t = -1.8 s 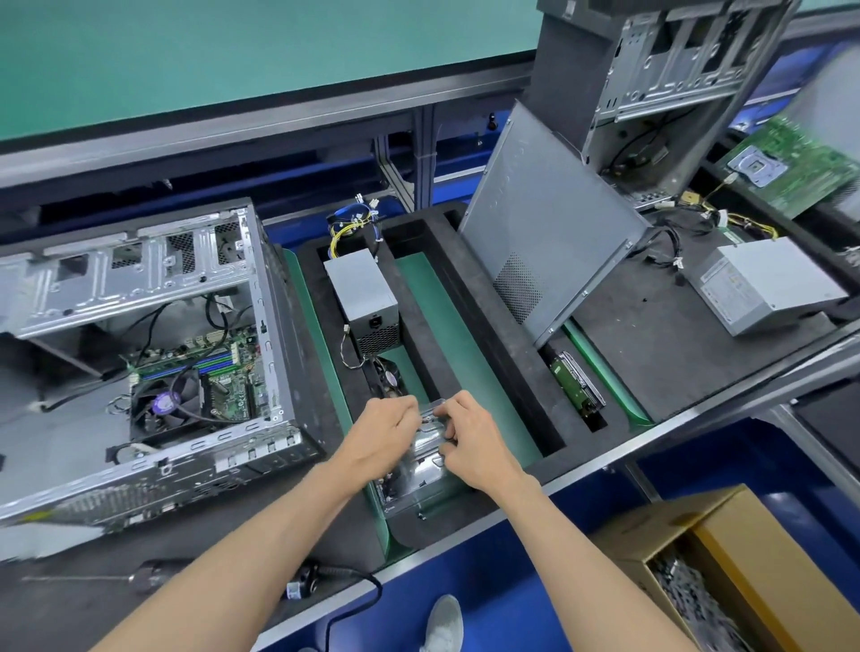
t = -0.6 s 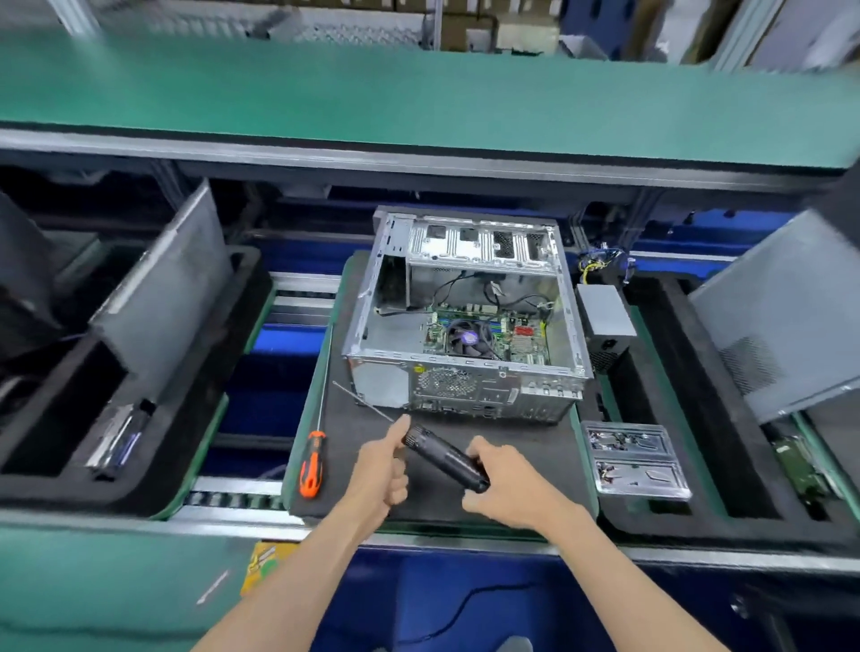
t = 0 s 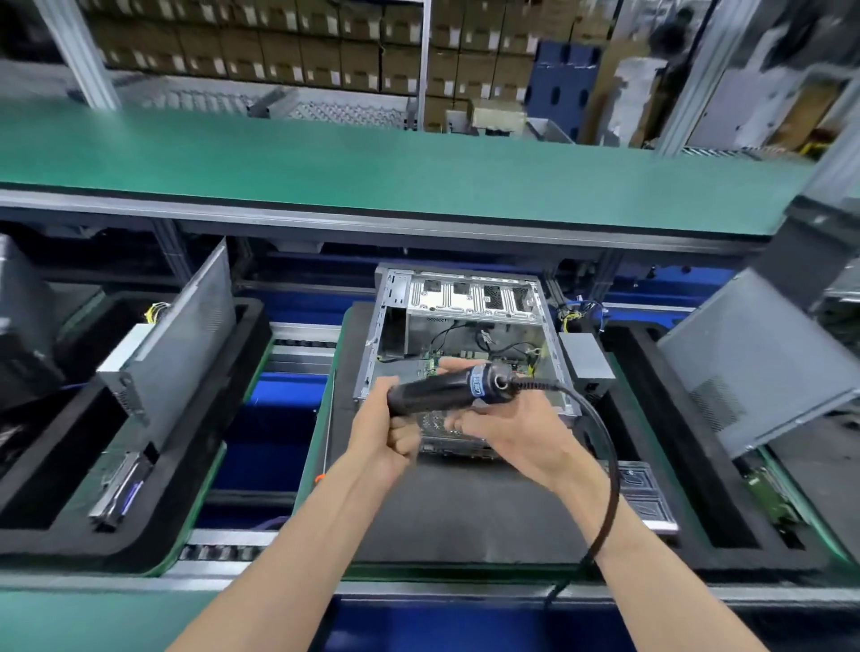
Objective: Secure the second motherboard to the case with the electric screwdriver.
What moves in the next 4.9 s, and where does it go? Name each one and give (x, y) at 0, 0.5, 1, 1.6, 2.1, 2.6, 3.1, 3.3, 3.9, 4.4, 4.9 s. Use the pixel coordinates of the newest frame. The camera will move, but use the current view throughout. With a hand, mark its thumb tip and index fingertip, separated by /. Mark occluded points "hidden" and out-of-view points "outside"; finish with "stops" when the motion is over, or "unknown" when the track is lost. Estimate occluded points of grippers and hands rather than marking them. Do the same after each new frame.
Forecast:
black corded electric screwdriver: (441, 391) (511, 278) (570, 238) (566, 223) (551, 217) (537, 214) (531, 213) (546, 212) (648, 238) (657, 345) (678, 357)
handful of small black screws: hidden hidden (405, 362) (422, 346) hidden hidden hidden (413, 352) hidden hidden hidden
left hand: (404, 384)/(384, 406) (423, 337)/(407, 369) (411, 340)/(428, 320) (431, 328)/(445, 314) (434, 324)/(438, 322) (430, 321)/(430, 318) (425, 315)/(427, 317) (427, 322)/(428, 321) (565, 354)/(566, 354) (629, 461)/(629, 467) (611, 463)/(621, 468)
right hand: (453, 427)/(439, 372) (475, 271)/(492, 260) (547, 240)/(556, 232) (546, 230)/(550, 221) (535, 228)/(540, 217) (525, 226)/(530, 214) (520, 224)/(524, 213) (532, 224)/(539, 213) (615, 257)/(621, 237) (633, 370)/(629, 354) (647, 387)/(645, 368)

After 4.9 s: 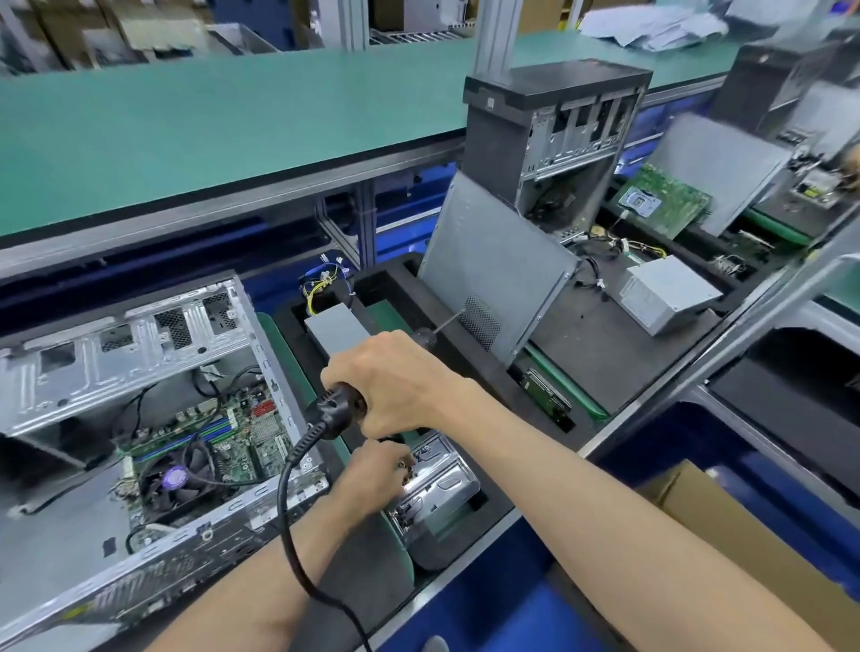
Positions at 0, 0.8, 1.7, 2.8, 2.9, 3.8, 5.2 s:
black corded electric screwdriver: (370, 380) (380, 385) (399, 378) (389, 369) (379, 362) outside outside
left hand: (398, 466)/(413, 461) (412, 458)/(413, 463) (409, 458)/(414, 455) (425, 444)/(422, 450) (423, 440)/(418, 451) (10, 472)/(36, 470) (19, 462)/(36, 450)
right hand: (371, 408)/(354, 392) (381, 409)/(365, 393) (400, 402)/(386, 385) (390, 394)/(375, 378) (376, 390)/(363, 375) outside outside

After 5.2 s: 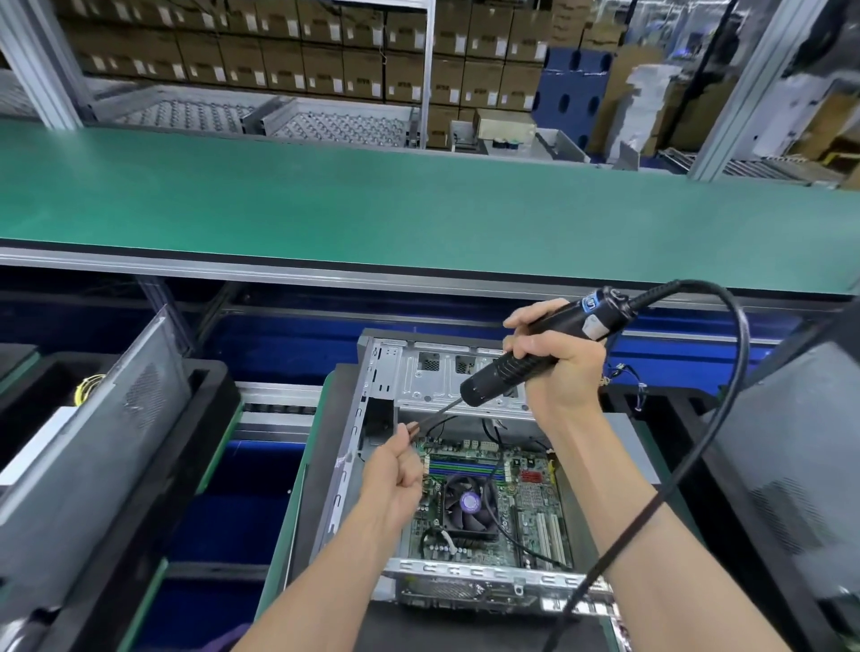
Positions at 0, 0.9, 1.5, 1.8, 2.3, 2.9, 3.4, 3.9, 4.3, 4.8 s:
black corded electric screwdriver: (540, 347) (491, 289) (444, 316) (437, 331) (429, 340) stops
left hand: (404, 431)/(417, 429) (393, 460)/(398, 431) (406, 452)/(408, 432) (409, 457)/(412, 437) (406, 460)/(411, 439) (406, 464)/(413, 438) stops
right hand: (520, 341)/(528, 325) (463, 296)/(462, 282) (420, 325)/(414, 315) (417, 338)/(409, 325) (409, 348)/(401, 336) (407, 350)/(400, 336) (410, 346)/(405, 333) (408, 350)/(401, 337) (408, 356)/(397, 344) (408, 356)/(401, 344)

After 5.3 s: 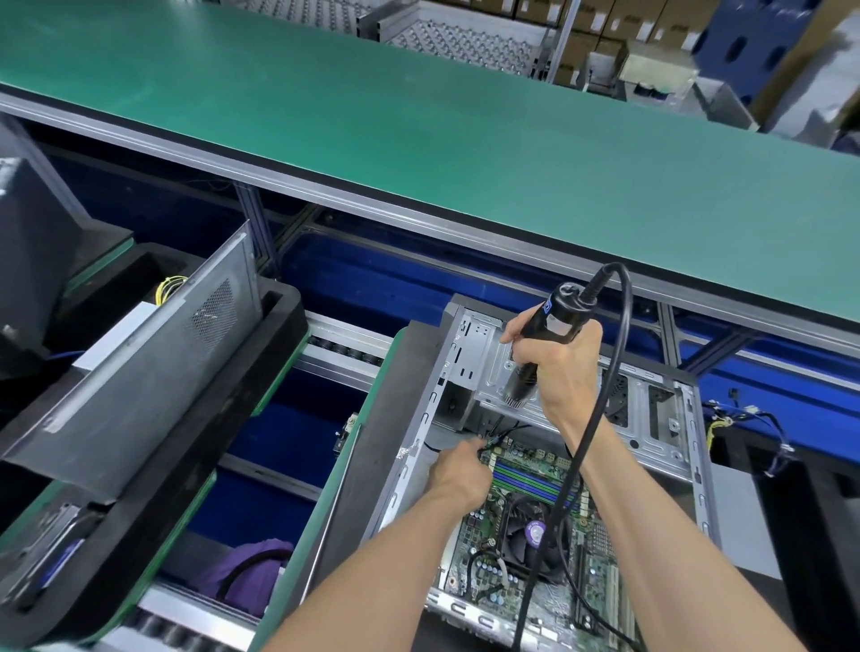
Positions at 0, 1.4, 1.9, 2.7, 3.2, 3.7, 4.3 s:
black corded electric screwdriver: (543, 343) (780, 387) (745, 399) (785, 381) (767, 379) (779, 376) (788, 376)
left hand: (466, 468)/(480, 430) (466, 432)/(498, 431) (487, 481)/(515, 426) (519, 450)/(523, 452) (506, 447)/(515, 440) (503, 445)/(510, 436) (506, 446)/(518, 441)
right hand: (515, 354)/(510, 338) (679, 332)/(700, 351) (651, 349)/(666, 367) (690, 332)/(698, 344) (673, 332)/(690, 343) (686, 326)/(706, 343) (703, 323)/(724, 340)

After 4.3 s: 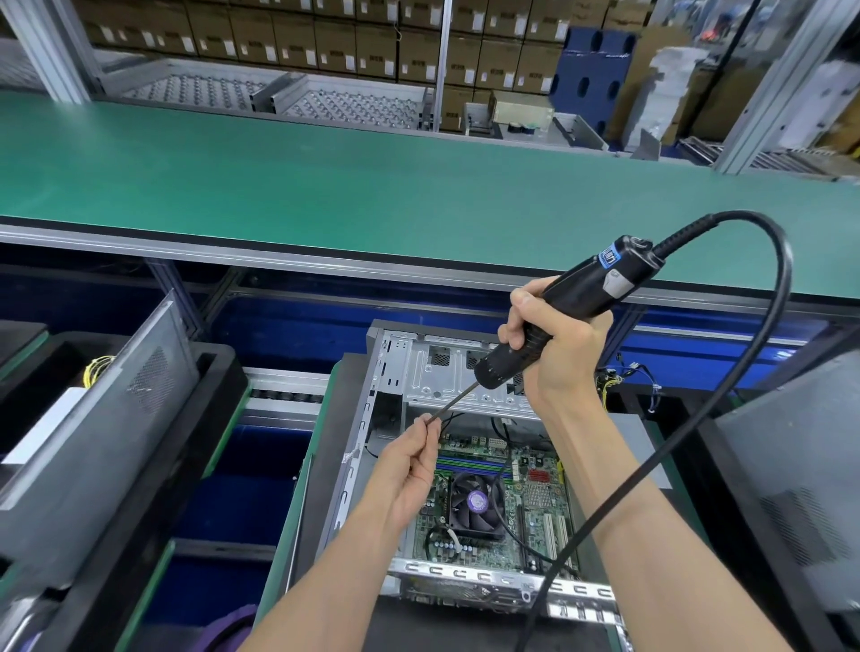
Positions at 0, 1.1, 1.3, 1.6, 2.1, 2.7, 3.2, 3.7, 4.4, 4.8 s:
black corded electric screwdriver: (560, 315) (532, 302) (555, 295) (509, 348) (465, 377) (443, 385) (435, 376) (443, 378) (502, 359) (569, 347)
left hand: (429, 428)/(437, 421) (411, 416)/(420, 407) (416, 417)/(424, 415) (401, 465)/(400, 465) (410, 487)/(410, 472) (406, 478)/(409, 471) (401, 484)/(413, 477) (406, 482)/(412, 478) (409, 435)/(418, 438) (435, 463)/(445, 426)
right hand: (511, 294)/(521, 300) (502, 277)/(505, 267) (524, 263)/(543, 266) (472, 318)/(485, 326) (431, 356)/(442, 364) (410, 384)/(419, 384) (412, 389)/(412, 379) (424, 389)/(422, 377) (463, 359)/(472, 355) (521, 335)/(535, 336)

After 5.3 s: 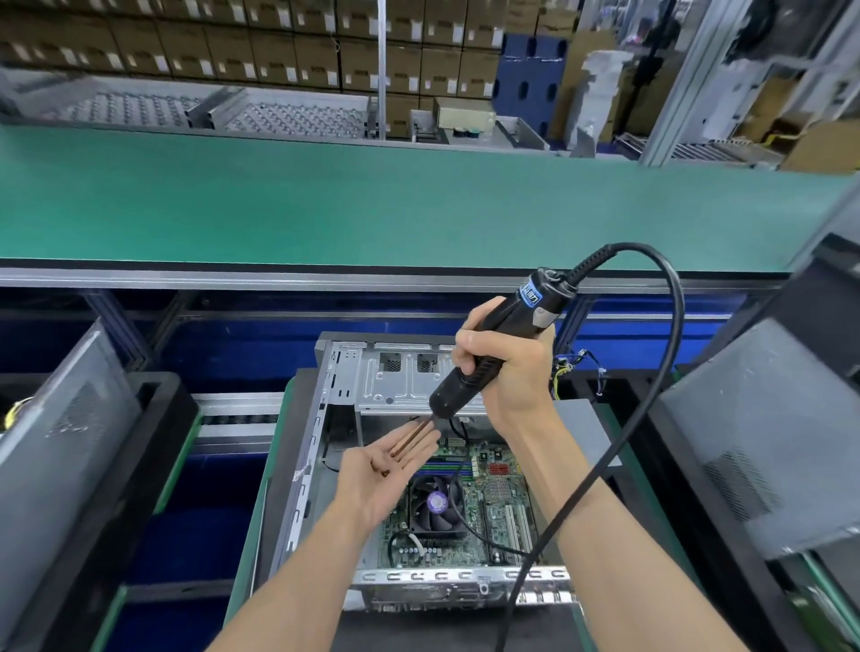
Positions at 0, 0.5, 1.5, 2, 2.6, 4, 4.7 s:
black corded electric screwdriver: (499, 345) (516, 341) (514, 337) (524, 327) (543, 346) (526, 397) (513, 393)
left hand: (396, 472)/(420, 433) (413, 448)/(417, 444) (411, 450)/(415, 439) (401, 432)/(409, 429) (400, 447)/(401, 462) (429, 469)/(421, 476) (428, 469)/(421, 476)
right hand: (454, 337)/(469, 334) (472, 331)/(486, 330) (472, 327)/(484, 326) (484, 308)/(503, 305) (498, 334)/(510, 329) (491, 386)/(503, 386) (487, 391)/(485, 382)

